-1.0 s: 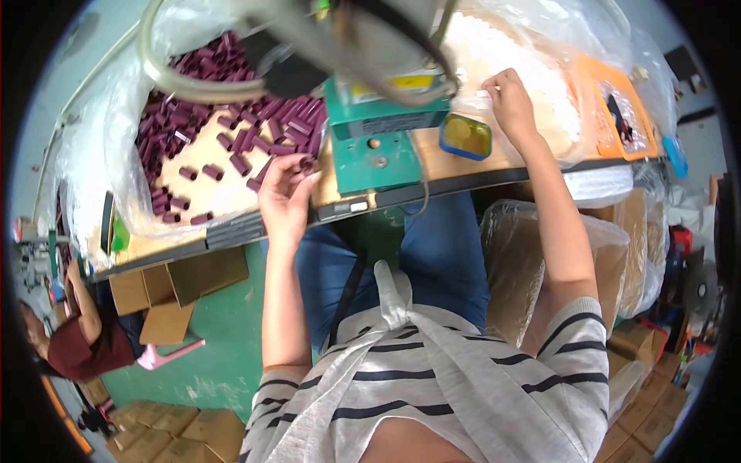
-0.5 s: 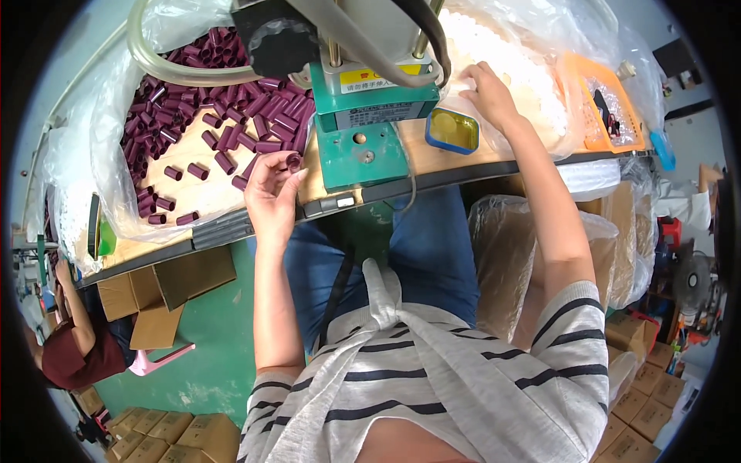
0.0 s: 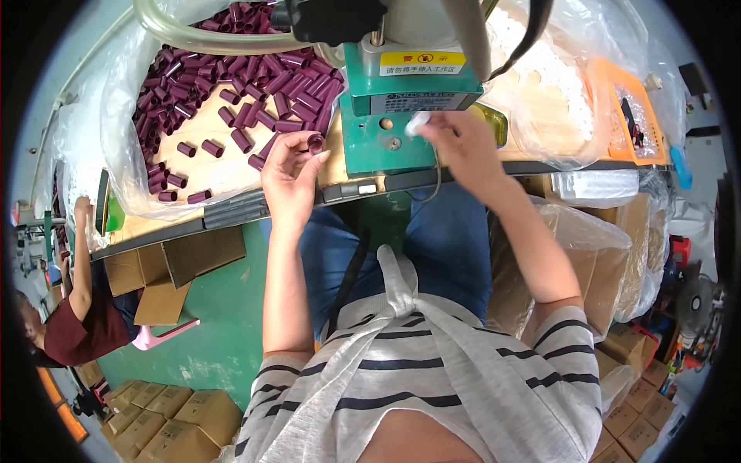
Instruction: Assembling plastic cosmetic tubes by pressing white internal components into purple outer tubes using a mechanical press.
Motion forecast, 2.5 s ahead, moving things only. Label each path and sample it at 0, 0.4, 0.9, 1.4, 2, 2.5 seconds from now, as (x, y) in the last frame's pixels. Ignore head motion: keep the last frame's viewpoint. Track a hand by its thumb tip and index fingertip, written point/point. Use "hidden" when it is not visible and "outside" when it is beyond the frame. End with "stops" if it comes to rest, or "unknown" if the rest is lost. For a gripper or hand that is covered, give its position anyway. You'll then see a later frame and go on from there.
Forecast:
purple outer tube: (315, 144) (313, 143) (314, 142) (316, 142) (368, 136) (393, 135)
white plastic insert: (417, 123) (395, 139) (395, 137) (395, 135) (391, 138) hidden
left hand: (324, 156)/(314, 137) (323, 155)/(312, 136) (324, 153)/(313, 136) (326, 154)/(315, 136) (375, 152)/(370, 126) (396, 151)/(392, 128)
right hand: (427, 125)/(429, 114) (401, 141)/(402, 134) (401, 143)/(402, 135) (393, 146)/(398, 138) (393, 155)/(396, 126) (421, 151)/(429, 123)

